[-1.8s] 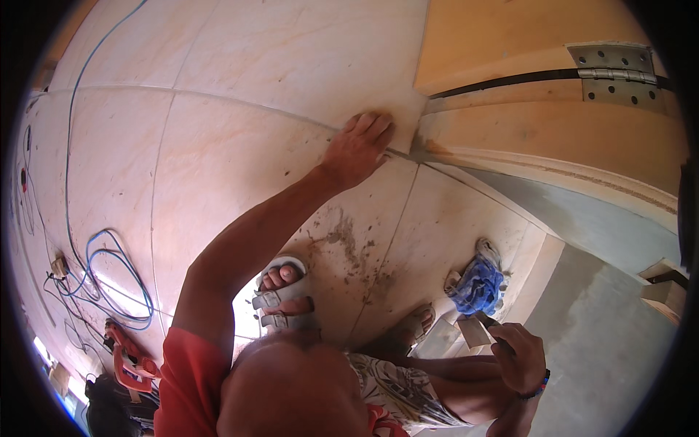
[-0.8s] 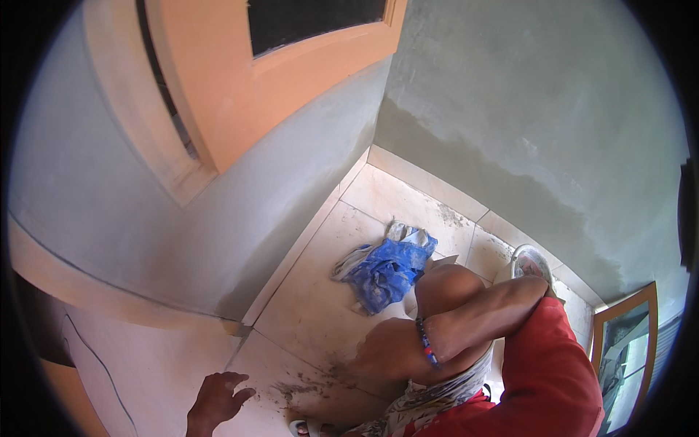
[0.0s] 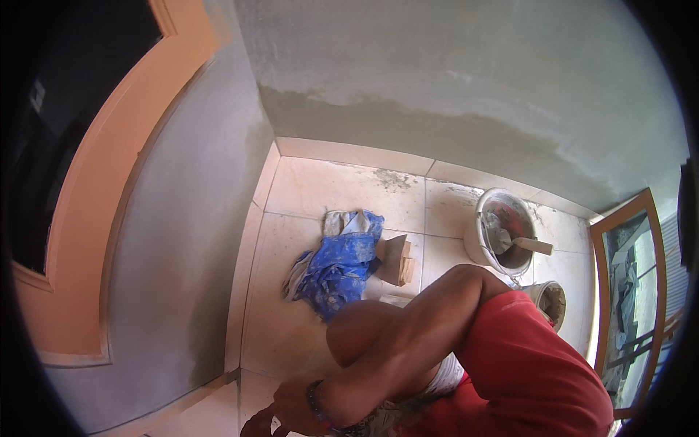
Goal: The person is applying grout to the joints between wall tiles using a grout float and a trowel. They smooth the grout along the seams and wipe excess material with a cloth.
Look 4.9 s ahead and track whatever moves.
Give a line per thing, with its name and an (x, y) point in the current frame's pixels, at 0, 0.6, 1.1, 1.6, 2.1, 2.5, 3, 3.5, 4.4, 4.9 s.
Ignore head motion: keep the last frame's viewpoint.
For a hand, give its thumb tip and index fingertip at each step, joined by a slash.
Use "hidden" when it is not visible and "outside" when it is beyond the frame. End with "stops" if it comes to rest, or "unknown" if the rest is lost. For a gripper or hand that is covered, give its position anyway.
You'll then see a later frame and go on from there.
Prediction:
putty knife with dark handle: hidden hidden hidden hidden (334, 375) (349, 413) (332, 415) outside (431, 433) (429, 416)
left hand: (288, 424)/(275, 407) (289, 400)/(278, 380) (288, 399)/(277, 379) (288, 408)/(276, 386) (293, 416)/(286, 404) outside/(335, 429) outside outside (438, 314)/(436, 304) (442, 316)/(440, 311)
right hand: (313, 417)/(301, 411) (279, 423)/(276, 419) (269, 428)/(272, 424) (281, 434)/(284, 430) outside/(314, 436) outside (330, 432)/(334, 425) outside outside outside

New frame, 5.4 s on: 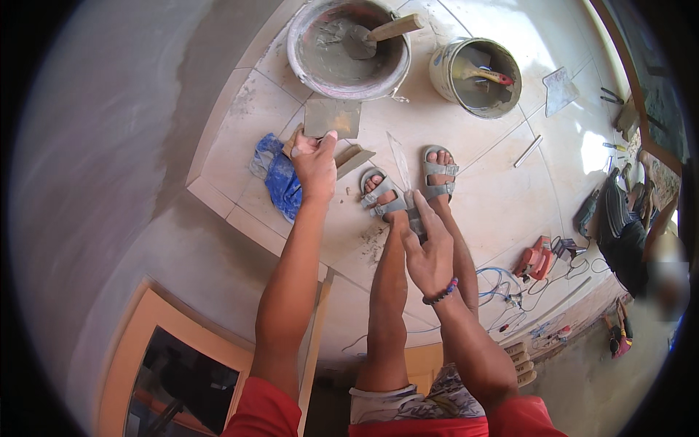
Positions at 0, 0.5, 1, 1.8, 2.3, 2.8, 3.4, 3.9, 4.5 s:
putty knife with dark handle: (406, 186) (332, 111) (328, 70) (317, 96) (360, 75) (375, 68) (377, 115) (360, 105) (379, 69)
short metal corner trowel: (331, 118) (324, 79) (303, 74) (297, 73) (292, 69) (296, 71) (320, 81) (332, 82) (322, 105)
left hand: (334, 132)/(326, 126) (326, 96)/(317, 99) (313, 91)/(305, 93) (306, 88)/(298, 92) (302, 82)/(289, 83) (303, 86)/(293, 85) (310, 84)/(316, 72) (313, 83)/(327, 75) (314, 106)/(325, 101)
right hand: (410, 233)/(419, 195) (346, 177)/(352, 130) (345, 112)/(348, 82) (342, 145)/(345, 110) (367, 115)/(372, 91) (387, 107)/(389, 88) (428, 168)/(411, 139) (403, 162)/(391, 130) (427, 103)/(408, 97)

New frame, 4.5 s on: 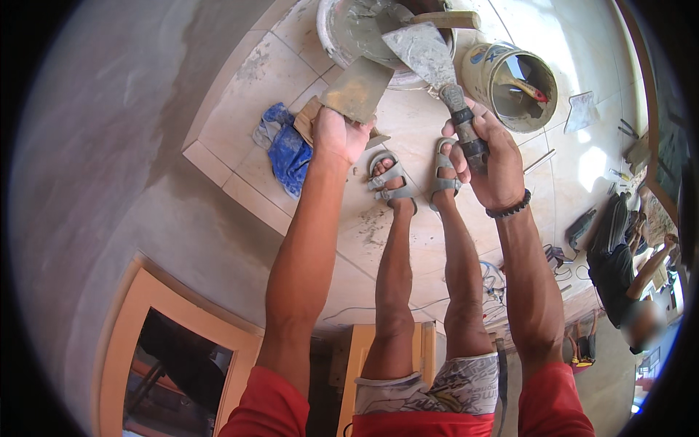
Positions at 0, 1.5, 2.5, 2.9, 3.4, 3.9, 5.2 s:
putty knife with dark handle: (431, 66) (428, 76) (437, 197) (454, 198) (580, 151) (491, 95) (590, 263)
short metal corner trowel: (357, 90) (314, 127) (336, 178) (336, 178) (336, 178) (371, 221) (282, 410)
long metal corner trowel: (377, 138) (377, 138) (362, 147) (361, 163) (351, 135) (379, 178) (262, 364)
folded brown paper: (307, 119) (307, 119) (307, 119) (307, 119) (307, 119) (352, 166) outside
mortar bucket with wooden-handled trowel: (380, 33) (380, 33) (380, 33) (380, 33) (380, 33) (380, 33) (524, 260)
left hand: (344, 86)/(356, 82) (304, 128)/(299, 117) (349, 162)/(345, 157) (336, 177)/(333, 174) (328, 149)/(324, 145) (358, 205)/(354, 207) (273, 360)/(272, 348)
right hand: (477, 117)/(454, 102) (453, 149)/(452, 121) (437, 230)/(436, 233) (446, 231)/(444, 232) (551, 160)/(553, 152) (462, 133)/(456, 125) (554, 277)/(556, 272)

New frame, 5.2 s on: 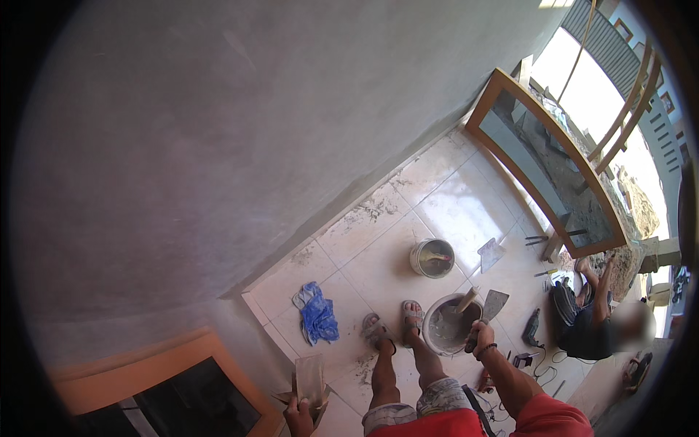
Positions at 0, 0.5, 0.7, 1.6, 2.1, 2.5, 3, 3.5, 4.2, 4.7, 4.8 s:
putty knife with dark handle: (491, 307) (531, 365) (538, 385) (478, 435) outside outside outside outside outside outside outside
short metal corner trowel: (318, 413) hidden hidden hidden hidden hidden hidden hidden (575, 401) hidden hidden
long metal corner trowel: (310, 378) (307, 369) (313, 362) (529, 269) (553, 268) (571, 316) (568, 381) (573, 382) (553, 410) (536, 434) outside
folded brown paper: (286, 398) (284, 380) (289, 371) (477, 287) (544, 234) (577, 288) (585, 363) (591, 365) (575, 396) (558, 421) (549, 432)
mortar bucket with wooden-handled trowel: (451, 324) (500, 381) (498, 398) (463, 417) (402, 420) (379, 417) (398, 436) (401, 427) (398, 423) outside outside
left hand: (305, 401)/(302, 400) (296, 391)/(294, 384) (300, 379)/(295, 375) (502, 271)/(495, 268) (540, 252)/(535, 249) (571, 301)/(568, 296) (578, 370)/(577, 363) (583, 372)/(582, 367) (567, 397)/(567, 392) (547, 424)/(549, 419) (536, 436)/(537, 432)
right hand: (474, 325)/(474, 323) (512, 380)/(513, 380) (516, 400)/(516, 402) (465, 431)/(463, 432) outside outside outside outside (406, 425)/(406, 421) (422, 434)/(421, 432) outside

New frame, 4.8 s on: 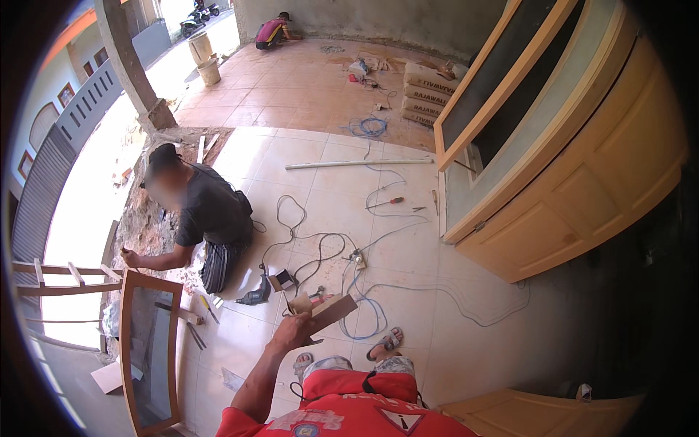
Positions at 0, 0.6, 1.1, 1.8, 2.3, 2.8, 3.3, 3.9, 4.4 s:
putty knife with dark handle: (455, 413) (497, 369) (487, 351) (467, 254) (441, 200) (417, 158) (400, 155) (398, 148) (398, 108)
long metal corner trowel: (332, 312) (403, 275) (404, 234) (373, 168) (328, 152) (301, 114) (287, 107) (297, 93) (288, 81)
folded brown paper: (299, 305) (370, 267) (373, 232) (351, 173) (305, 164) (282, 123) (273, 114) (284, 99) hidden
mortar bucket with wooden-handled trowel: (425, 408) (465, 369) (459, 351) (440, 269) (424, 217) (405, 167) (390, 166) (388, 154) (386, 116)
left hand: (314, 325)/(309, 324) (381, 291)/(376, 289) (386, 248)/(381, 249) (363, 179)/(358, 183) (320, 163)/(319, 167) (299, 129)/(291, 127) (280, 114)/(278, 120) (289, 98)/(287, 103) (288, 88)/(283, 89)
right hand: (413, 389)/(411, 392) (481, 377)/(480, 380) (470, 352)/(468, 356) (459, 237)/(457, 243) (432, 210)/(432, 218) (413, 168)/(414, 170) (395, 164)/(397, 166) (390, 151)/(392, 154) (393, 112)/(395, 114)

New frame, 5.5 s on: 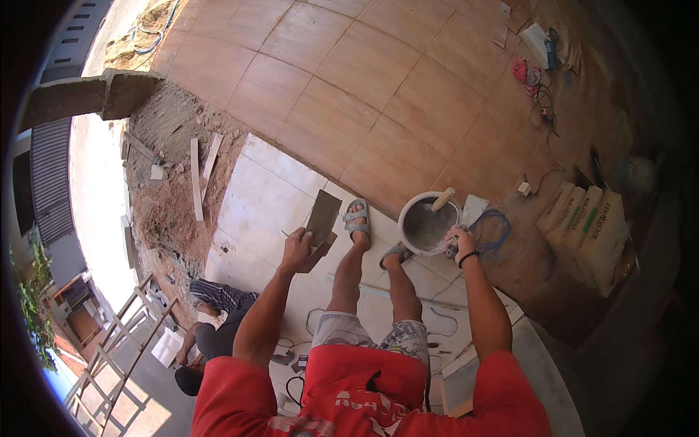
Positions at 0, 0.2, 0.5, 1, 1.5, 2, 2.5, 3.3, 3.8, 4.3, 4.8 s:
putty knife with dark handle: (472, 212) (466, 197) (482, 197) (462, 267) (456, 307) (462, 274) (469, 224) (414, 207) (348, 253) (286, 343) (281, 354)
short metal corner trowel: (318, 253) (344, 226) (382, 183) (402, 165) (401, 166) (401, 166) (401, 166) hidden hidden hidden hidden
long metal corner trowel: (322, 216) (356, 193) (389, 157) (407, 145) (404, 147) (404, 147) (404, 147) (404, 147) hidden hidden hidden
folded brown paper: hidden hidden (355, 167) (376, 145) (379, 161) (379, 161) (379, 161) (379, 161) hidden hidden hidden
mortar bucket with wooden-handled trowel: (429, 223) (430, 202) (444, 187) (441, 190) (441, 190) (441, 190) (441, 190) (441, 190) hidden hidden hidden
left hand: (310, 233)/(310, 236) (343, 204)/(341, 208) (378, 166)/(374, 168) (397, 151)/(393, 152) (381, 177)/(377, 171) (305, 280)/(304, 281) (280, 300)/(288, 296) (392, 370)/(395, 365) (422, 368)/(424, 363) (391, 415)/(391, 411) (427, 380)/(428, 375)
right hand: (452, 230)/(453, 229) (448, 208)/(449, 208) (464, 204)/(463, 204) (446, 273)/(449, 272) (440, 319)/(443, 316) (460, 312)/(459, 319) (473, 252)/(477, 251) (452, 221)/(442, 213) (366, 269)/(360, 260) (309, 343)/(305, 335) (293, 355)/(292, 348)

